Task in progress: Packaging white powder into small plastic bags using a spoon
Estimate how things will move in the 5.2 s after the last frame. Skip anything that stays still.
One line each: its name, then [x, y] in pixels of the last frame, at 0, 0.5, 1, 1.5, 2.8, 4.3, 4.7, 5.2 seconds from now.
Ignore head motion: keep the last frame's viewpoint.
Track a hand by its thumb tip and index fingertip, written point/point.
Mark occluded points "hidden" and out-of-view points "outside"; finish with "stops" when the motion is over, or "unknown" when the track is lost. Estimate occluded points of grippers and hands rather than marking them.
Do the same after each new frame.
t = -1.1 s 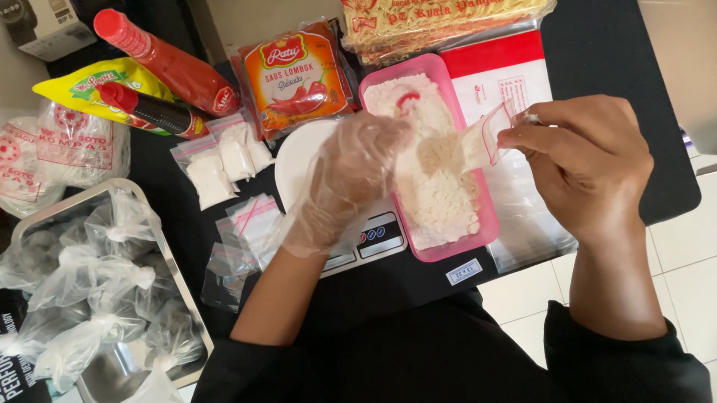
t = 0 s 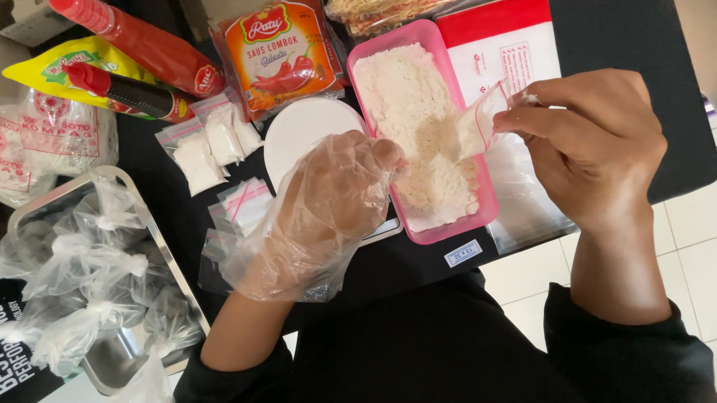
small zip bag of white powder: [477, 124] [479, 132] [474, 130] [479, 123] [434, 157] [404, 175] [360, 198] [253, 158]
small red spoon: [400, 166] [421, 171] [411, 160] [432, 161] hidden hidden hidden [361, 151]
left hand: [388, 154]/[378, 157] [406, 208]/[430, 200] [388, 157]/[401, 154] [414, 186]/[430, 185] [409, 145]/[427, 155] [330, 160]/[367, 165] [298, 193]/[335, 189] [267, 162]/[263, 156]
right hand: [533, 91]/[502, 124] [524, 102]/[503, 133] [528, 99]/[499, 130] [539, 93]/[505, 123] [459, 152]/[452, 158] [381, 221]/[368, 123] [347, 225]/[330, 172] [400, 191]/[387, 156]

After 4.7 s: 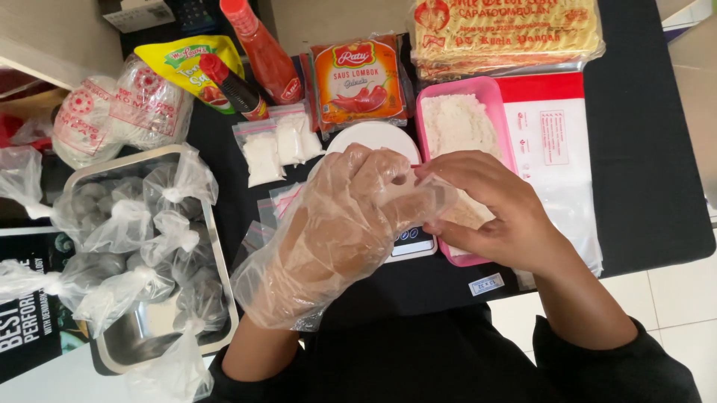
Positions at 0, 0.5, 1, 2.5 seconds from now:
small zip bag of white powder: [448, 201] [350, 156] [365, 169] [354, 170]
left hand: [400, 188]/[436, 189] [357, 163]/[355, 157] [337, 186]/[346, 172] [282, 197]/[280, 178]
right hand: [425, 225]/[424, 176] [475, 204]/[470, 172] [515, 199]/[515, 179] [582, 181]/[588, 157]

